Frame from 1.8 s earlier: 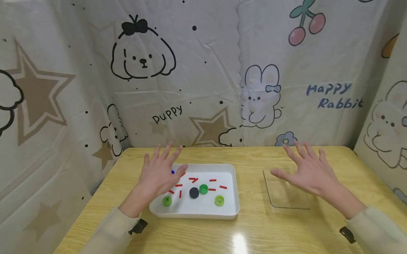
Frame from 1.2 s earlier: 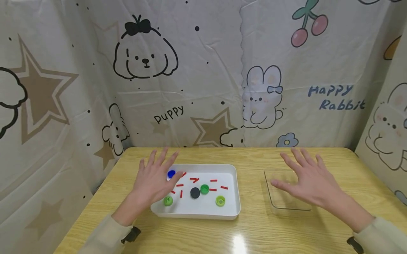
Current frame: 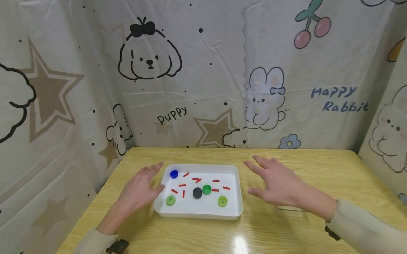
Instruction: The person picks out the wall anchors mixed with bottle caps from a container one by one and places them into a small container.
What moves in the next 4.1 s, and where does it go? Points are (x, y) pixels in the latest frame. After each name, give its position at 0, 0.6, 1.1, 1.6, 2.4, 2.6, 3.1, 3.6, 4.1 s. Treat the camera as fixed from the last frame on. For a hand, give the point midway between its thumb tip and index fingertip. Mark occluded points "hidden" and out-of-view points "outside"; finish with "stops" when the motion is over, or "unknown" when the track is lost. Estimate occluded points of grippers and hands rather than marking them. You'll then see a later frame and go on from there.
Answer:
left hand: (164, 173) (163, 179) (164, 181) stops
right hand: (244, 174) (234, 180) (226, 182) (224, 184) (225, 186) (225, 187) (225, 186) (221, 187) (222, 187)

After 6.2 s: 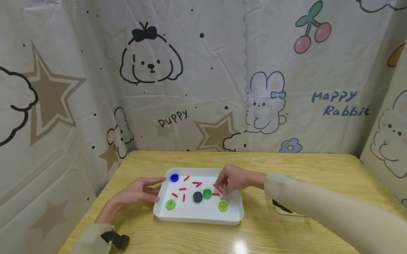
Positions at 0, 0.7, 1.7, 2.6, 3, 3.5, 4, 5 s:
red wall anchor: (219, 189) (221, 184) (245, 178) (273, 178) (278, 179) (277, 181) (277, 184) (273, 191)
right hand: (219, 189) (220, 183) (244, 177) (269, 177) (275, 178) (273, 181) (273, 183) (258, 180)

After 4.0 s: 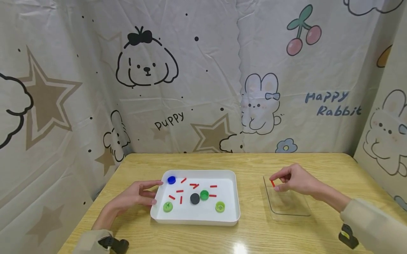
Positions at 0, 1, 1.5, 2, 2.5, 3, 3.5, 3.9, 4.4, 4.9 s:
right hand: (269, 183) (254, 180) (235, 180) (223, 181) (218, 183) (216, 184) (215, 186) stops

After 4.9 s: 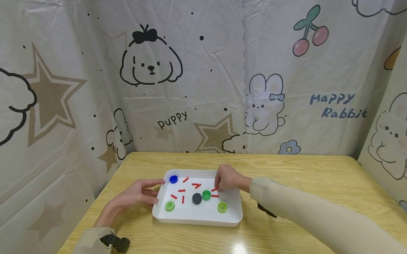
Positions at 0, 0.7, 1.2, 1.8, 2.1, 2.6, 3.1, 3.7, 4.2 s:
red wall anchor: (214, 190) (214, 184) (216, 181) (225, 177) (233, 176) (250, 178) (268, 182) (278, 190) (278, 193)
right hand: (216, 187) (217, 183) (220, 181) (227, 178) (235, 177) (251, 179) (268, 183) (279, 191) (280, 194)

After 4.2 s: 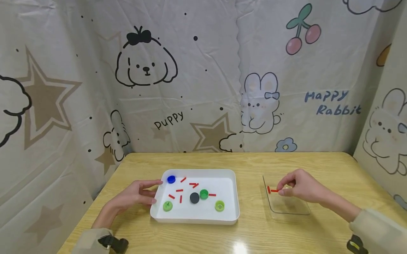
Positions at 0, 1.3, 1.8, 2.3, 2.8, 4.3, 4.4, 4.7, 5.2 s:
red wall anchor: (274, 190) (278, 206) stops
right hand: (276, 191) (258, 184) (244, 184) (232, 186) (220, 187) (214, 194) stops

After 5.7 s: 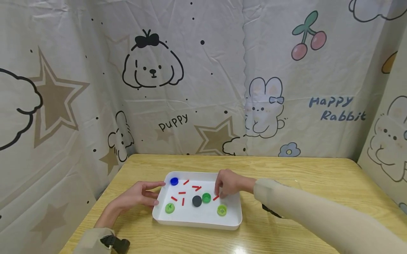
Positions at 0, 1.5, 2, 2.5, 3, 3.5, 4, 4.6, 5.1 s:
red wall anchor: (216, 198) (216, 195) (217, 193) (223, 184) (234, 182) (247, 180) (260, 182) (275, 186) (280, 192)
right hand: (218, 194) (219, 192) (221, 191) (226, 182) (237, 180) (249, 179) (262, 181) (276, 186) (282, 190)

